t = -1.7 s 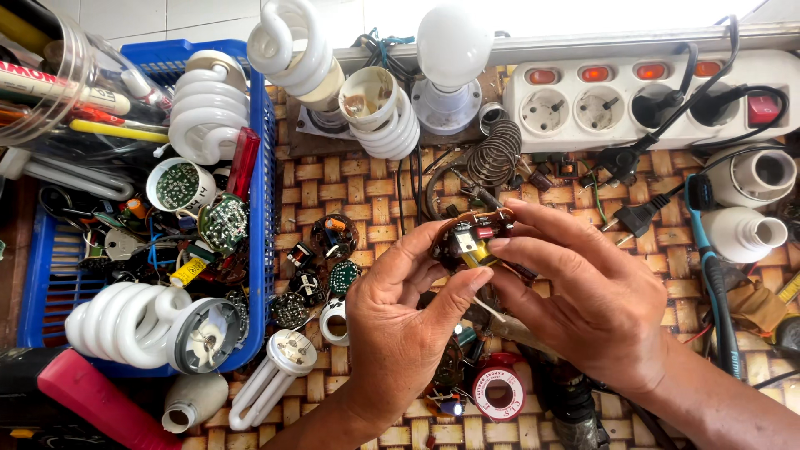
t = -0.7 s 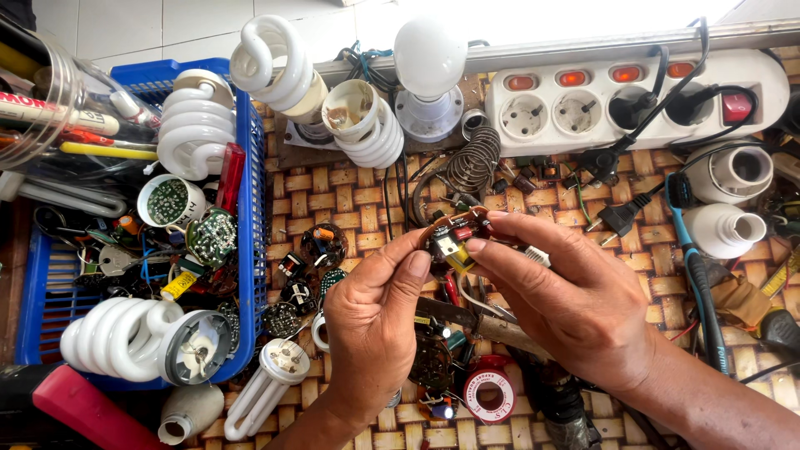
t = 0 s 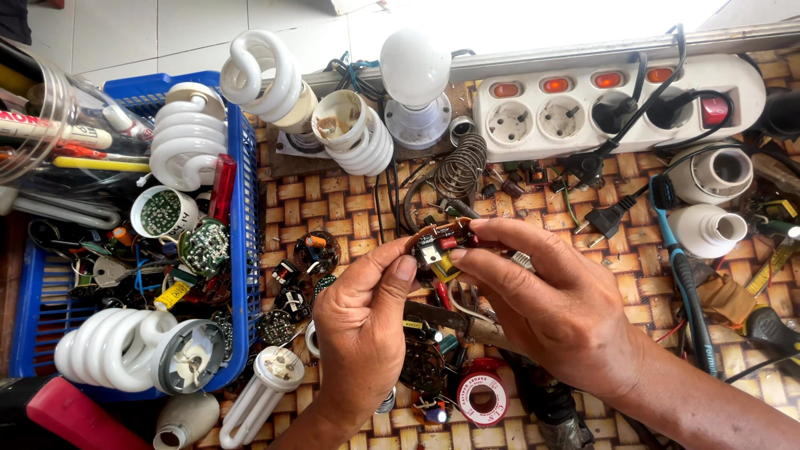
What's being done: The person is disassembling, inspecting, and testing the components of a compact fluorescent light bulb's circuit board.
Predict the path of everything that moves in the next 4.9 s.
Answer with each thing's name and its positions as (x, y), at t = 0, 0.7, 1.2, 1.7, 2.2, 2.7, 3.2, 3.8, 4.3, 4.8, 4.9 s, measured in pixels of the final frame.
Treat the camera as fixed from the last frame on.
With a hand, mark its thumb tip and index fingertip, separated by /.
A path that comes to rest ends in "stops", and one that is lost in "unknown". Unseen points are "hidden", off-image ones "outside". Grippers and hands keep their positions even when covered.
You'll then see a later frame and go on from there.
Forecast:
round circuit board with white wires: (442, 243) (442, 241) (440, 245) (437, 247) (443, 251) (438, 246) (433, 239) (403, 254) stops
small yellow capacitor: (444, 266) (445, 266) (445, 265) (441, 262) (449, 265) (444, 261) (449, 300) (465, 290) (417, 254) (358, 247) (341, 247)
knife with wooden handle: (478, 328) (478, 328) (478, 328) (478, 328) (478, 328) (478, 328) (478, 328) (478, 328) (478, 328) (495, 320) (518, 288)
left hand: (406, 261)/(420, 240) (409, 259)/(423, 238) (451, 284)/(433, 241) (449, 281)/(424, 241) (452, 285)/(429, 239) (449, 280)/(430, 236) (422, 260)/(421, 233) (408, 285)/(423, 252) (426, 274)/(408, 235) (371, 271)/(348, 228) (348, 267)/(335, 231)
right hand: (478, 274)/(461, 256) (485, 269)/(461, 253) (493, 273)/(461, 253) (476, 270)/(455, 256) (469, 275)/(465, 229) (466, 283)/(463, 256) (461, 319)/(463, 301) (483, 312)/(482, 299) (461, 329)/(480, 303) (511, 337)/(476, 316) (520, 313)/(483, 281)

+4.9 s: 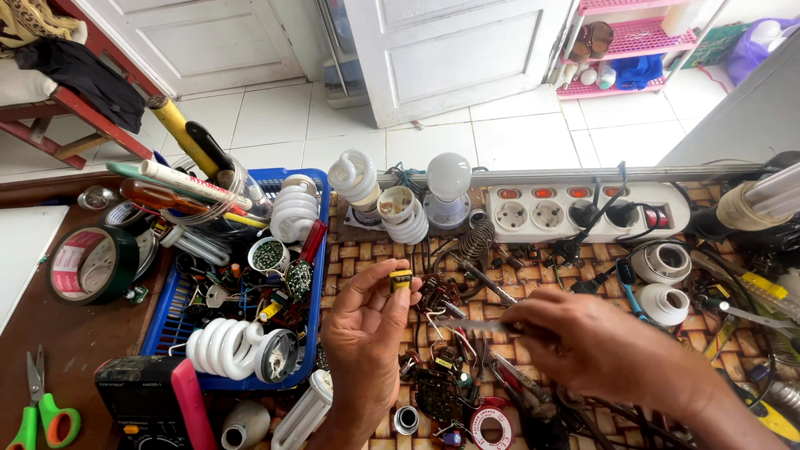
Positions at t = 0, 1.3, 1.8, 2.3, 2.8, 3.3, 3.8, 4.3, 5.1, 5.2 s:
small yellow capacitor: (401, 279) (475, 323) (470, 317) (477, 316) (468, 325) (461, 302) (457, 301) (375, 272) (478, 304) (485, 297)
knife with wooden handle: (515, 328) (498, 317) (498, 309) (513, 310) (501, 314) (564, 269) (497, 316) (495, 343) (501, 384) (501, 384)
left hand: (405, 292)/(399, 269) (464, 323)/(473, 304) (461, 319)/(470, 305) (467, 322)/(476, 301) (462, 320)/(472, 301) (453, 308)/(459, 287) (462, 314)/(457, 290) (389, 286)/(368, 266) (447, 321)/(455, 280) (410, 294)/(419, 268)
right hand: (516, 343)/(491, 321) (494, 321)/(473, 288) (491, 320)/(467, 285) (509, 313)/(489, 278) (500, 317)/(474, 283) (555, 269)/(538, 233) (493, 326)/(469, 290) (480, 355)/(459, 317) (478, 319)/(479, 306) (487, 311)/(486, 294)

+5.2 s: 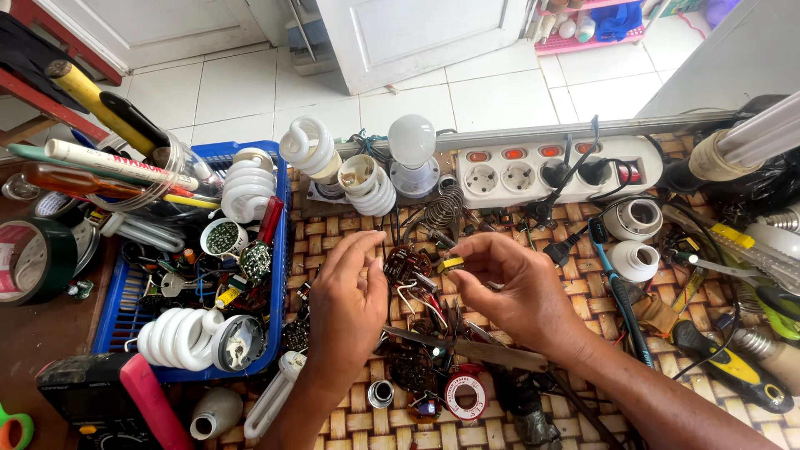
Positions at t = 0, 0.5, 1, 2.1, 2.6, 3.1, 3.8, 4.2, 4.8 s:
round circuit board with white wires: (406, 265) (407, 267) (420, 254) (407, 248) (419, 251) (425, 260) (429, 262) (429, 259) (435, 258)
small yellow capacitor: (452, 262) (447, 270) (454, 271) hidden (451, 279) (445, 277) (453, 280) (448, 278) (446, 276)
left hand: (375, 264)/(383, 236) (396, 271)/(391, 237) (425, 275)/(402, 257) (403, 272)/(394, 245) (417, 281)/(400, 253) (432, 296)/(409, 269) (429, 299)/(407, 274) (431, 297)/(408, 272) (436, 297)/(415, 271)
right hand: (455, 276)/(454, 259) (452, 282)/(444, 256) (456, 293)/(448, 251) (448, 377)/(437, 345) (450, 288)/(451, 266) (450, 289)/(455, 275) (460, 303)/(459, 293) (457, 293)/(459, 273) (452, 289)/(457, 275)

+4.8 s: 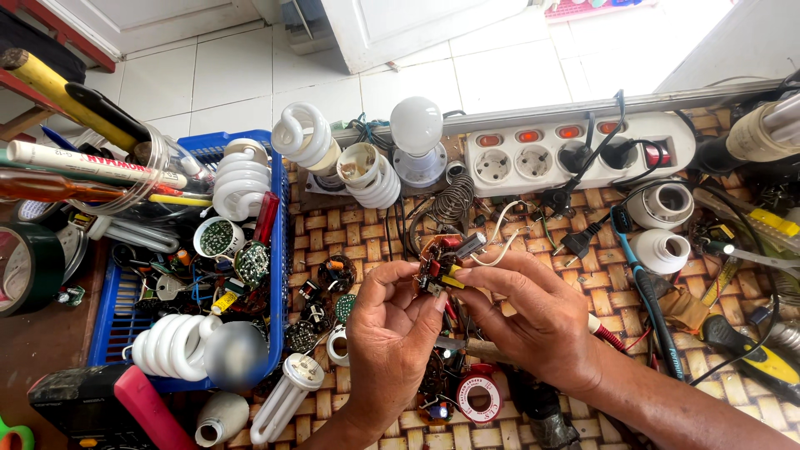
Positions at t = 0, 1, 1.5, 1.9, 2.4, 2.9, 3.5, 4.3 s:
round circuit board with white wires: (440, 262) (456, 275) (449, 269) (440, 262) (444, 267) (444, 268) (454, 275) (458, 280)
small yellow capacitor: (452, 279) hidden hidden (459, 273) (457, 283) (458, 283) (462, 293) (465, 297)
left hand: (443, 301)/(418, 273) (455, 327)/(447, 318) (451, 321)/(440, 314) (418, 293)/(409, 287) (417, 293)/(411, 286) (417, 296)/(411, 286) (425, 306)/(419, 291) (429, 313)/(420, 303)
right hand: (459, 293)/(465, 278) (472, 290)/(479, 291) (473, 290)/(474, 282) (467, 289)/(468, 270) (463, 301)/(469, 285) (459, 302)/(474, 284) (468, 324)/(476, 301) (475, 328)/(477, 308)

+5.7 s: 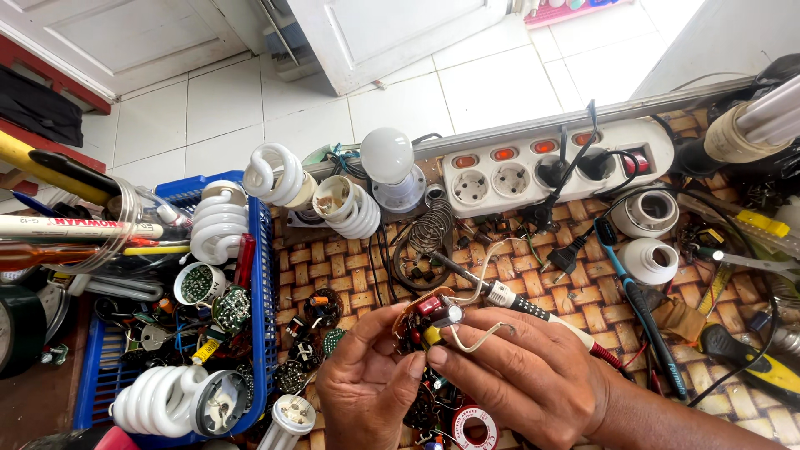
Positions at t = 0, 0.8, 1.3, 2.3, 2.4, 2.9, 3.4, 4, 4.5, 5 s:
round circuit board with white wires: (425, 320) (426, 320) (423, 318) (422, 313) (422, 314) (425, 316) (417, 312) (423, 313) (423, 310) (389, 292)
small yellow capacitor: (432, 335) (430, 337) (430, 334) (427, 334) (427, 334) (430, 331) (420, 326) (422, 327) (417, 327) (390, 311)
left hand: (422, 360)/(400, 310) (430, 362)/(411, 320) (434, 359)/(413, 312) (414, 340)/(406, 307) (417, 340)/(412, 312) (431, 351)/(409, 312) (418, 342)/(407, 297) (413, 340)/(414, 304) (401, 333)/(406, 299) (377, 322)/(376, 288)
right hand: (484, 441)/(439, 354) (464, 425)/(444, 355) (456, 420)/(443, 353) (453, 423)/(437, 352) (458, 428)/(436, 353) (438, 366)/(467, 339) (437, 346)/(447, 316) (437, 347)/(449, 315) (442, 358)/(445, 293) (457, 378)/(437, 356)

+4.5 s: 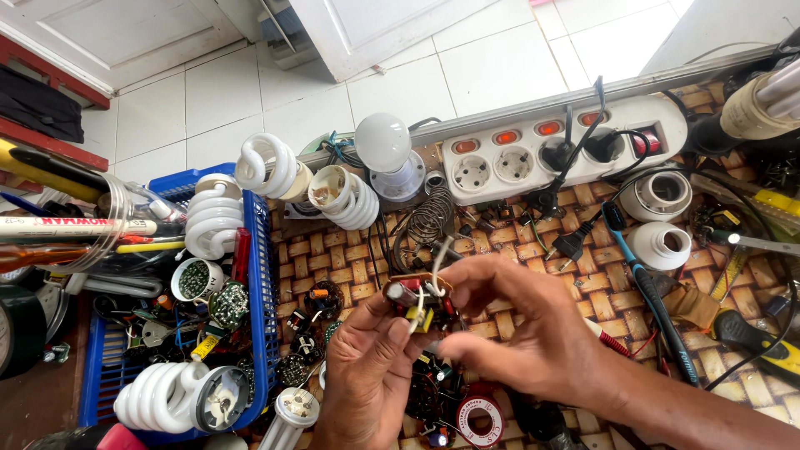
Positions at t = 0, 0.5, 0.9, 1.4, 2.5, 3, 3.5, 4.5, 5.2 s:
round circuit board with white wires: (422, 300) (388, 283) (354, 287) (350, 268) (400, 280) (410, 285) (408, 285) stops
small yellow capacitor: (418, 318) (389, 302) (358, 307) (354, 289) (403, 296) (411, 300) (410, 301) (413, 297) (410, 294)
knife with wooden handle: hidden (446, 349) (474, 328) (504, 261) (534, 351) (508, 374) (522, 344) (522, 358) (510, 371)
left hand: (401, 324)/(406, 289) (376, 314)/(374, 279) (340, 325)/(339, 288) (339, 307)/(335, 264) (395, 310)/(391, 277) (404, 313)/(399, 275) stops
right hand: (442, 350)/(445, 282) (461, 368)/(440, 346) (480, 326)/(443, 341) (491, 283)/(480, 259) (482, 323)/(488, 318) (462, 337)/(449, 321) (472, 316)/(458, 313) (472, 324)/(461, 313) (460, 342)/(444, 313)

